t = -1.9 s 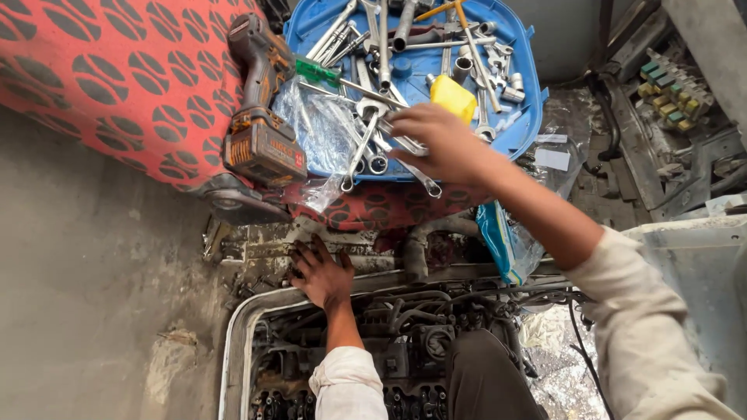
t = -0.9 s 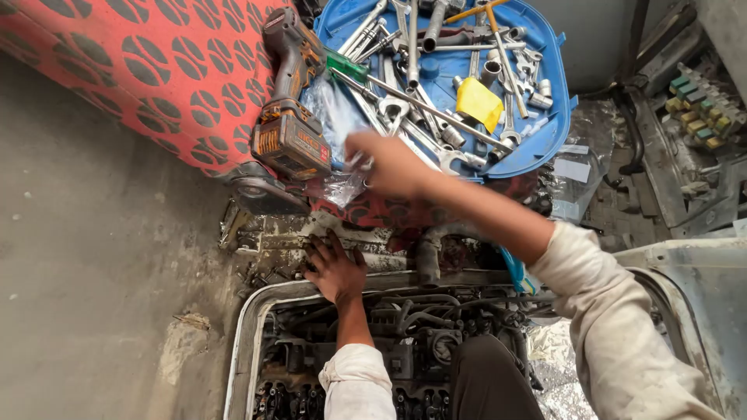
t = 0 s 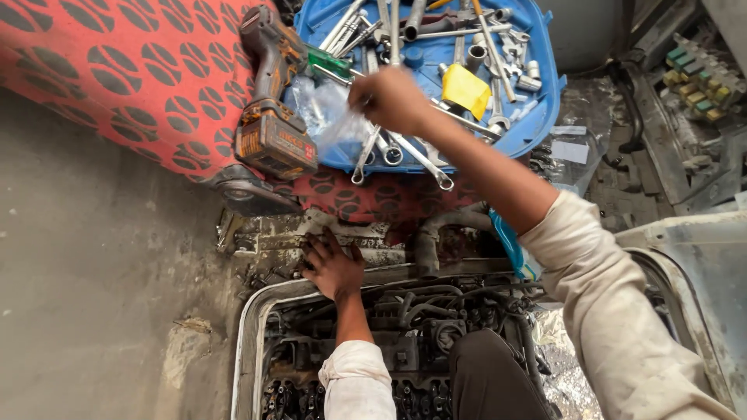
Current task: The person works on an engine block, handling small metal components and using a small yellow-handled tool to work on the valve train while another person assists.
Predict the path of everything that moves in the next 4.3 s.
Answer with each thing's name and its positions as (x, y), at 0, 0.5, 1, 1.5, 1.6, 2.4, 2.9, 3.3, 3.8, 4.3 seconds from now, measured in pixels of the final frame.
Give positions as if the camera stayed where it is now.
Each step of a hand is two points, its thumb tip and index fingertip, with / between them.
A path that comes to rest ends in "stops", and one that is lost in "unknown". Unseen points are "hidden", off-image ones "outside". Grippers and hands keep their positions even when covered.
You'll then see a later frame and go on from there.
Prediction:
left hand: (352, 243)/(323, 227) (352, 244)/(324, 228) (351, 244)/(322, 228) (350, 242)/(320, 227) (350, 241)/(320, 225) (352, 243)/(327, 219) (348, 240)/(324, 218) (352, 236)/(326, 212) stops
right hand: (356, 116)/(352, 113) (283, 105)/(267, 94) (342, 166)/(351, 131) (326, 181)/(331, 151) (325, 179)/(330, 149) (326, 171)/(335, 136) (341, 44)/(350, 11) (384, 53)/(396, 5) (384, 46)/(386, 25) (495, 108)/(506, 88)

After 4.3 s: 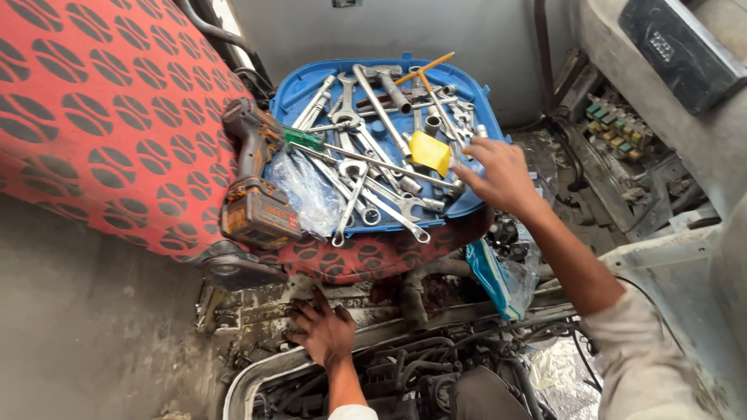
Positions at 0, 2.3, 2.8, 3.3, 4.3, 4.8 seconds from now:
left hand: (338, 307)/(310, 287) outside outside outside outside outside

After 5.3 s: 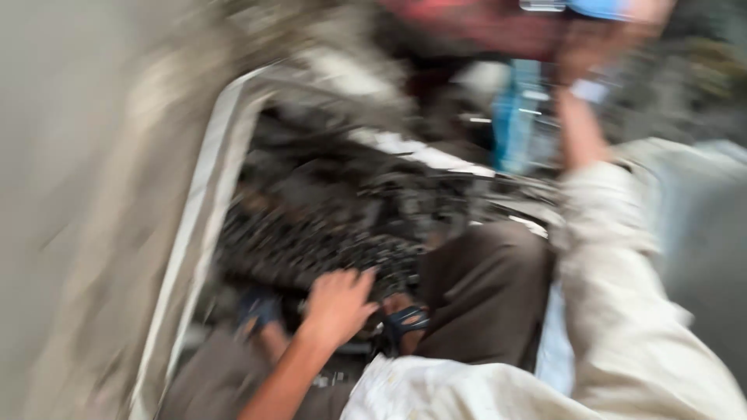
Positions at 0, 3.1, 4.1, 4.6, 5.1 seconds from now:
left hand: (375, 309)/(369, 271) (371, 300)/(367, 276) (372, 329)/(371, 298) (385, 342)/(387, 302) (404, 351)/(407, 308)
right hand: (635, 30)/(688, 17) (399, 305)/(393, 303) (383, 332)/(389, 335) (383, 331)/(391, 335) (379, 329)/(383, 329)

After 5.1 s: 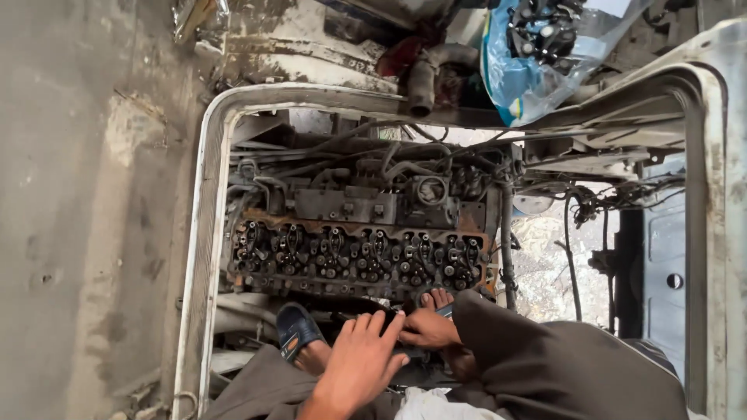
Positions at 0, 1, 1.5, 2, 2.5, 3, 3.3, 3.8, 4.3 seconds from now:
right hand: (398, 336)/(405, 335) (395, 329)/(407, 327) (395, 326)/(405, 325) (396, 326)/(408, 326) (437, 276)/(445, 277) (467, 268)/(474, 266) (467, 273)/(472, 264) (466, 278)/(473, 264) (467, 280)/(474, 277)

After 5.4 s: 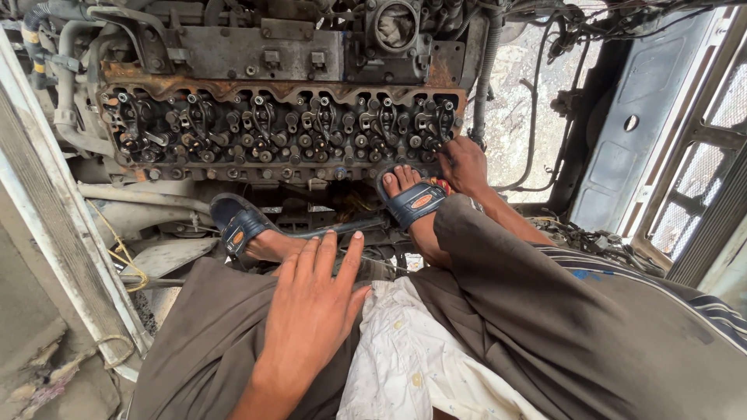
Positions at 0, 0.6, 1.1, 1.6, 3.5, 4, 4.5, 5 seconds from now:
yellow-handled T-wrench: hidden hidden hidden hidden hidden (542, 95) (538, 179) (506, 179)
left hand: (366, 290)/(356, 235) (365, 291)/(354, 235) (366, 300)/(353, 242) (368, 301)/(357, 243) (358, 293)/(344, 239) (367, 294)/(366, 232) (377, 191)/(385, 149) (415, 205)/(423, 160)

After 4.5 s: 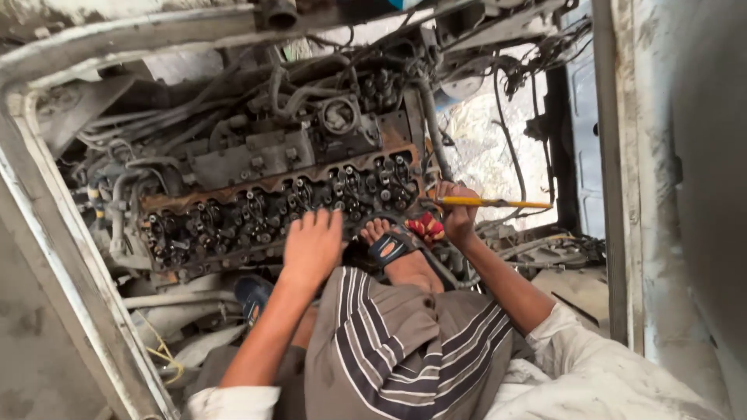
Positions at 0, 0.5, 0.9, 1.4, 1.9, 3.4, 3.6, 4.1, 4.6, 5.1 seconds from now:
yellow-handled T-wrench: (465, 202) (443, 208) (440, 216) (458, 220) (432, 237) (421, 226) (424, 227) (416, 223) (423, 183) (420, 190)
left hand: (340, 243)/(336, 209) (374, 247)/(369, 210) (401, 223)/(400, 201) (436, 218)/(429, 222) (413, 215)/(415, 216) (367, 208)/(370, 168) (366, 208)/(368, 170) (328, 171)/(335, 153) (384, 185)/(395, 174) (384, 195)/(393, 193)
right hand: (453, 188)/(448, 205) (422, 189)/(420, 208) (414, 207)/(422, 214) (455, 206)/(450, 193) (429, 252)/(433, 215) (423, 244)/(427, 241) (427, 247)/(432, 242) (424, 234)/(425, 227) (408, 218)/(411, 215) (409, 220)/(412, 213)

